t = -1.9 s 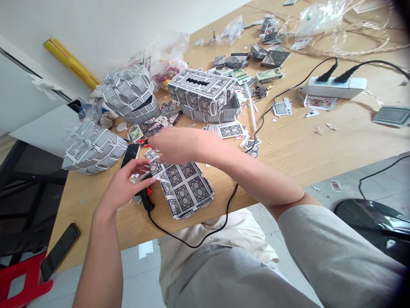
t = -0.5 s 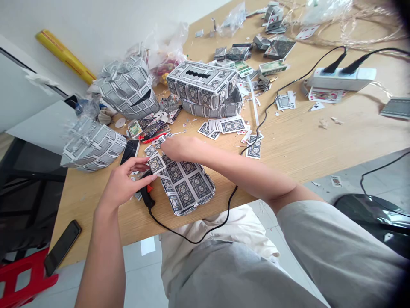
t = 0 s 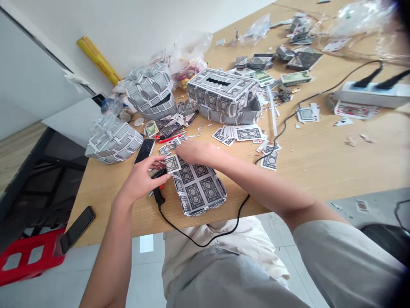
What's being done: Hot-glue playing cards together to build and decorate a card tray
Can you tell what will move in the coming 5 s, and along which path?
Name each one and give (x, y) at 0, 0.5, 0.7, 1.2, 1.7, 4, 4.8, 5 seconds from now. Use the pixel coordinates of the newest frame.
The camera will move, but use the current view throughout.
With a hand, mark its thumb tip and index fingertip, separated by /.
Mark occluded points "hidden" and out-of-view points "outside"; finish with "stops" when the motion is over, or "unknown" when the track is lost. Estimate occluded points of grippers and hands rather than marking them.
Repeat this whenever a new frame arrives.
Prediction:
left hand: (172, 175)/(167, 158) (172, 174)/(166, 159) (172, 175)/(165, 160) (175, 174)/(166, 159) (174, 175)/(166, 159) (169, 159)/(165, 163) stops
right hand: (183, 155)/(181, 158) (181, 154)/(181, 158) (182, 153)/(181, 157) (181, 156)/(179, 155) (182, 154)/(180, 155) (183, 155)/(177, 156) (168, 161)/(171, 160) (167, 163)/(171, 159)

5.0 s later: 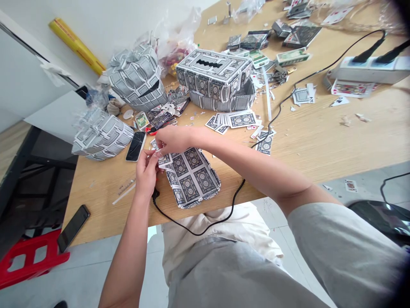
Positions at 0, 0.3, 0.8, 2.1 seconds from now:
right hand: (159, 156)/(162, 152) (158, 159)/(165, 157) (159, 163)/(163, 159) (164, 165)/(165, 158)

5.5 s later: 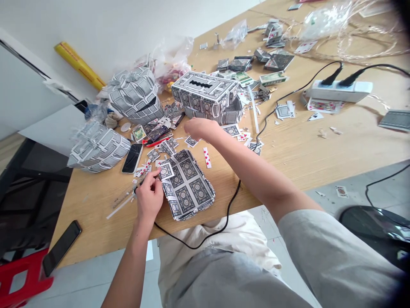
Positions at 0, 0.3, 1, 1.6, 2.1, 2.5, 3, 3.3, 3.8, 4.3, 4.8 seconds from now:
cut playing card piece with black patterned back: (192, 141) (192, 141) (146, 167) (142, 179) (134, 181) (129, 185) (132, 192) (128, 192) (129, 192) (133, 188) (133, 189)
left hand: (158, 180)/(161, 171) (157, 179)/(161, 170) (164, 171)/(139, 153) (143, 177)/(147, 172) (137, 177)/(140, 173) (133, 180)/(139, 178) (138, 185)/(142, 184) (134, 184)/(137, 184) (136, 183)/(138, 183) (136, 182)/(141, 179) (128, 181)/(130, 178)
right hand: (195, 138)/(188, 134) (193, 142)/(189, 135) (144, 167)/(148, 165) (140, 173)/(140, 169) (140, 177)/(133, 174) (135, 182)/(128, 177) (131, 195)/(140, 184) (130, 184)/(136, 178) (128, 182)/(145, 182) (127, 183)/(147, 185) (129, 183)/(153, 179)

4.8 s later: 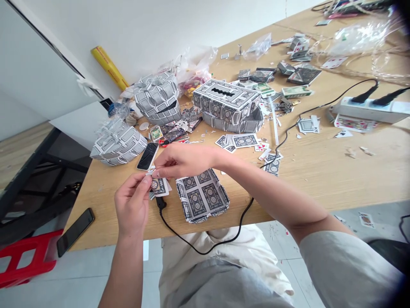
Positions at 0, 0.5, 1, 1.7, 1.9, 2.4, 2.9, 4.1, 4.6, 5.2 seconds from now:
cut playing card piece with black patterned back: (158, 185) (160, 185) (162, 183) (162, 178) (163, 178) (163, 179) (162, 178) (164, 178) (171, 179) (173, 182)
left hand: (151, 176)/(151, 174) (150, 177)/(150, 178) (154, 176)/(151, 180) (158, 177)/(159, 179) (158, 177)/(159, 180) (157, 178)/(156, 181) (157, 178)/(156, 184) (165, 182)/(164, 178) (172, 188)/(167, 176) (169, 194)/(167, 178)
right hand: (153, 178)/(175, 177) (154, 177)/(174, 178) (157, 176)/(175, 177) (158, 170)/(175, 171) (159, 171)/(177, 170) (159, 171)/(176, 170) (155, 177)/(173, 172) (161, 186)/(169, 180) (177, 189)/(170, 178) (181, 189)/(171, 178)

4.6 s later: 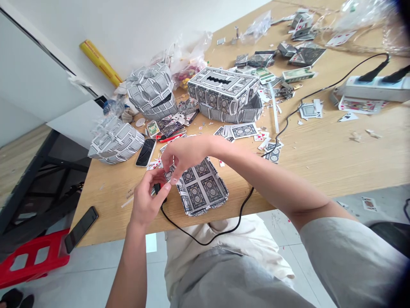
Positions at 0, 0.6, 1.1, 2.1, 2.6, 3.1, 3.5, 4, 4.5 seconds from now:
cut playing card piece with black patterned back: (168, 174) (171, 177) (173, 179) (174, 184) (178, 183) stops
left hand: (169, 183)/(165, 172) (167, 189)/(164, 173) (169, 192)/(163, 166) (167, 194)/(165, 170) (172, 193)/(169, 175) (175, 194)/(170, 175) (176, 192)/(169, 178) stops
right hand: (175, 184)/(167, 173) (179, 183)/(168, 173) (185, 188)/(173, 175) (176, 179)/(175, 178) (176, 179)/(177, 174) (178, 173)/(176, 174) (169, 182)/(173, 173) stops

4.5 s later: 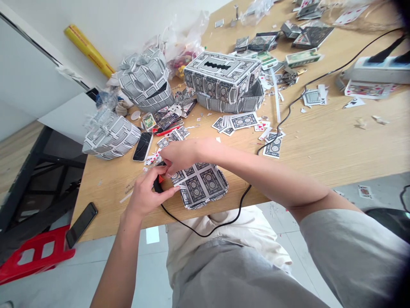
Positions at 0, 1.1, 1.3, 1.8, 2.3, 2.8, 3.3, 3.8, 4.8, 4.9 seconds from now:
left hand: (176, 186)/(169, 170) (174, 181)/(172, 174) (178, 182)/(175, 175) (149, 145)/(139, 140) (151, 144)/(139, 139) (147, 147)/(137, 146) (145, 140)/(146, 141) (148, 152)/(138, 150) (146, 151)/(143, 149) (146, 152)/(144, 151)
right hand: (169, 176)/(169, 166) (172, 177)/(172, 171) (175, 175)/(172, 167) (174, 177)/(171, 164) (174, 177)/(170, 164) (173, 177)/(169, 163) (174, 178)/(173, 166) (173, 177)/(178, 168) stops

